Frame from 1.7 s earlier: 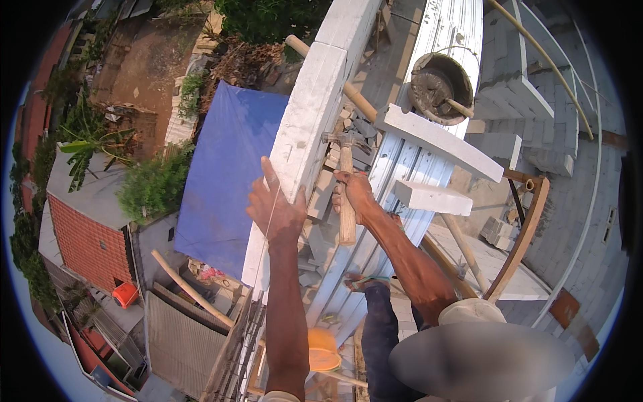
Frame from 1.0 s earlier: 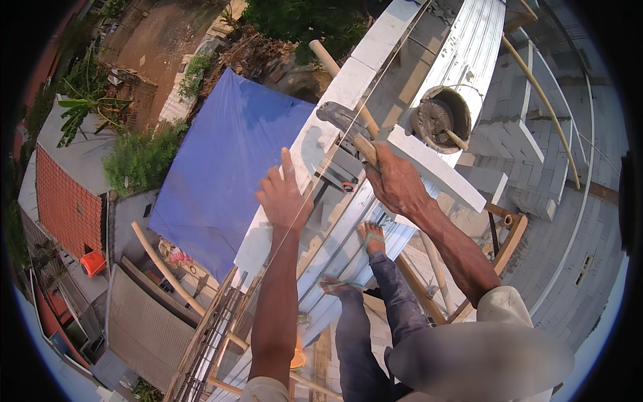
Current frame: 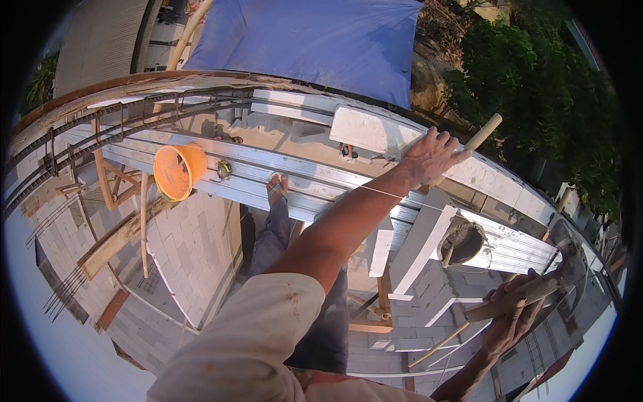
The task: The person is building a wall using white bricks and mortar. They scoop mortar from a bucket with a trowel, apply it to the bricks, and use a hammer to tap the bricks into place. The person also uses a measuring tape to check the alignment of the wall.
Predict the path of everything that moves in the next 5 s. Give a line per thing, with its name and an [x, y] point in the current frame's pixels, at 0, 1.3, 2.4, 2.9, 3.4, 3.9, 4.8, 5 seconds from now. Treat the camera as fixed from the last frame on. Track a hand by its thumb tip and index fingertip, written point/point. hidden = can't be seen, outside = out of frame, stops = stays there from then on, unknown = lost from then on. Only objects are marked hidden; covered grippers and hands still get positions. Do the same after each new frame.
claw hammer with wooden handle: [527, 292] [335, 93] [344, 317] [365, 274] [397, 250] [398, 219] stops
left hand: [445, 160]/[470, 149] [456, 148]/[470, 139] [427, 163]/[461, 143] [430, 167]/[464, 157] [323, 187]/[340, 182] [337, 163]/[338, 166] [308, 144]/[317, 140] [311, 143]/[321, 140]
right hand: [522, 293]/[535, 269] [348, 89]/[327, 83] [343, 310]/[339, 317] [363, 273]/[359, 277] [391, 252]/[394, 249] [393, 219]/[400, 217] [458, 246]/[456, 251] [451, 247]/[452, 249]

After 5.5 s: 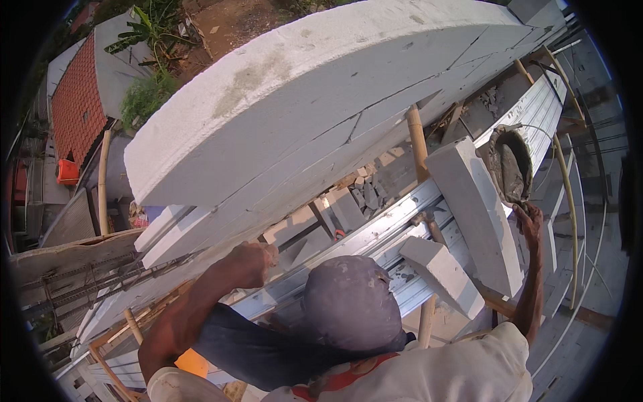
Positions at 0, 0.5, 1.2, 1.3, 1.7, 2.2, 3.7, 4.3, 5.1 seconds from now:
mortar trowel: [514, 186] [289, 247] [200, 212] [199, 211] [190, 236] [225, 255] [526, 182] [332, 257] [229, 219]
left hand: [262, 271]/[271, 264] [264, 329]/[269, 320] [252, 332]/[261, 320] [250, 332]/[259, 318] [248, 339]/[254, 325] [249, 337]/[254, 329] [254, 290]/[257, 271] [253, 315]/[255, 304] [222, 325]/[218, 309]
right hand: [518, 207]/[519, 215] [340, 260]/[344, 251] [253, 221]/[228, 202] [252, 225]/[225, 207] [243, 245]/[210, 231] [273, 270]/[258, 250] [525, 196]/[525, 204] [370, 274]/[367, 275] [279, 248]/[255, 225]

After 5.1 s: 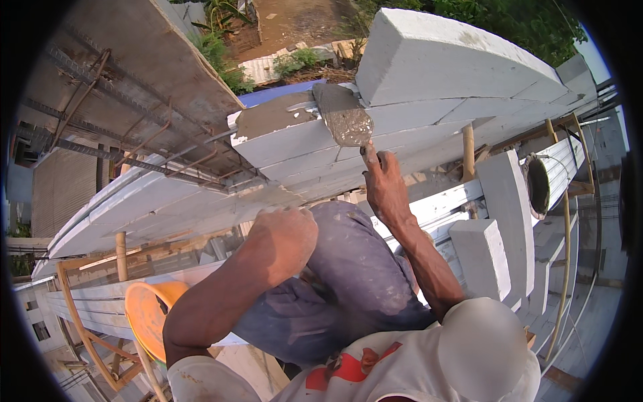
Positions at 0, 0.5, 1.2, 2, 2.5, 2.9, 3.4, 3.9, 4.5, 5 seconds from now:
mortar trowel: [352, 127] [466, 175] [533, 189] [546, 187] [466, 179] [373, 127] [395, 77] [538, 151] [534, 193] [534, 193]
left hand: [295, 244]/[295, 223] [292, 235]/[300, 221] [310, 218]/[314, 204] [322, 213]/[325, 199] [319, 222]/[323, 216] [310, 220]/[314, 211] [309, 220]/[314, 214] [298, 232]/[311, 223] [331, 202]/[341, 197] [359, 210]/[362, 193]
right hand: [376, 176]/[370, 143] [465, 213]/[467, 206] [536, 196]/[536, 197] [543, 198]/[541, 204] [474, 207]/[475, 210] [392, 146]/[389, 158] [437, 92]/[422, 103] [548, 170]/[538, 174] [522, 219]/[529, 206] [487, 266]/[503, 228]

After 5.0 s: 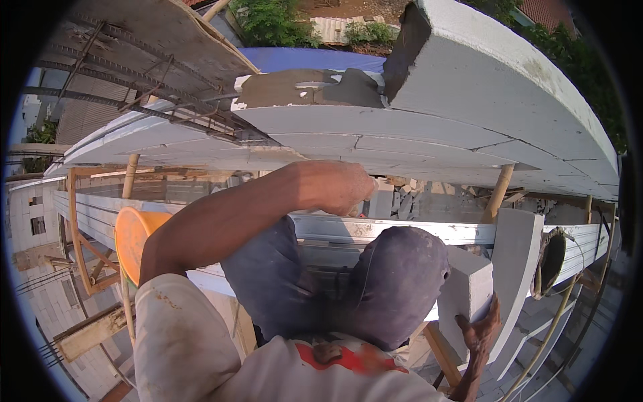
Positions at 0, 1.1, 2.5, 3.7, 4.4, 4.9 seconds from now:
claw hammer with wooden handle: [481, 264] [481, 264] [481, 264] [481, 264] [479, 261] [493, 3]
short cut white brick: [466, 299] [249, 63] [290, 48] [282, 65] [280, 50] [292, 47]
left hand: [344, 215]/[357, 196] [188, 128]/[183, 125] [216, 100]/[214, 100] [253, 181]/[253, 174] [211, 91]/[203, 35] [250, 49]/outside
right hand: [459, 321]/[494, 291] [219, 71]/[178, 40] [269, 58]/[240, 23] [450, 261]/[455, 255] [472, 268]/[469, 269] [503, 70]/[510, 4]

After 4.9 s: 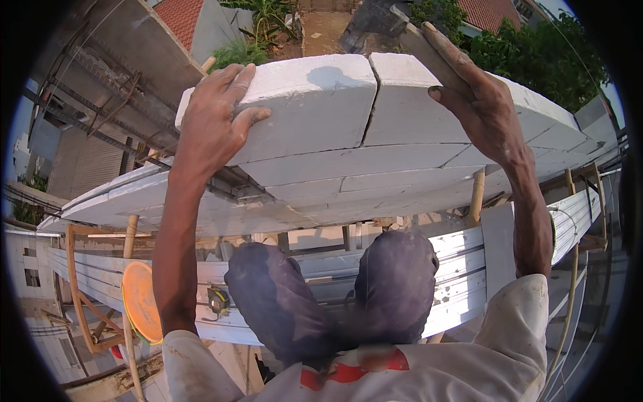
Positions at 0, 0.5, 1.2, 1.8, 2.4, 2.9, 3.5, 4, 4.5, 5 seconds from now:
claw hammer with wooden handle: [422, 48] [439, 25] [369, 36] [372, 35] [374, 32] [329, 19] [362, 129] [320, 102] [327, 102] [369, 105]
short cut white brick: [286, 109] [292, 106] [288, 110] [278, 120] [295, 105] [291, 106] [285, 121] [283, 118] stops
left hand: [260, 111]/[249, 68] [268, 106]/[256, 65] [270, 103]/[259, 64] [233, 137]/[201, 121] [247, 161]/[233, 166] [238, 158]/[222, 164] [225, 143]/[225, 152] [227, 144]/[228, 155] [228, 148]/[230, 162] [210, 155]/[216, 166]
right hand: [436, 95]/[433, 45] [426, 50]/[416, 9] [408, 59]/[396, 26] [402, 68]/[386, 25] [392, 68]/[388, 21] [361, 55]/[358, 21] [380, 167]/[385, 157] [341, 139]/[349, 121] [347, 141]/[359, 123] [388, 151]/[402, 142]

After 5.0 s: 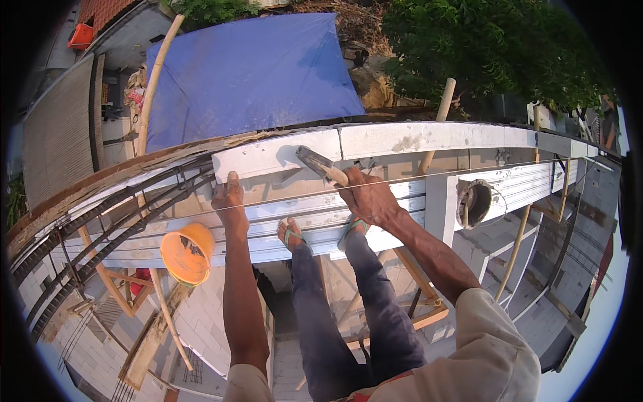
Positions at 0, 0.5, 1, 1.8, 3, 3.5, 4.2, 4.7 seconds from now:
claw hammer with wooden handle: [334, 174] [384, 249] [397, 205] [392, 211] stops
mortar trowel: [465, 209] [465, 209] [465, 209] [465, 209] [485, 211] [533, 153] [488, 185] [464, 209]
left hand: [230, 175]/[231, 173] [294, 273]/[280, 263] [311, 303]/[308, 278] [344, 282]/[342, 268] [363, 279]/[357, 271] [365, 279]/[356, 272] [368, 279]/[358, 272] [367, 276]/[361, 267]
right hand: [342, 189]/[352, 180] [372, 253]/[374, 253] [384, 222]/[396, 212] [408, 259]/[408, 256] [472, 230]/[469, 228] [530, 176]/[533, 167] [478, 215]/[480, 206] [458, 217]/[459, 220]

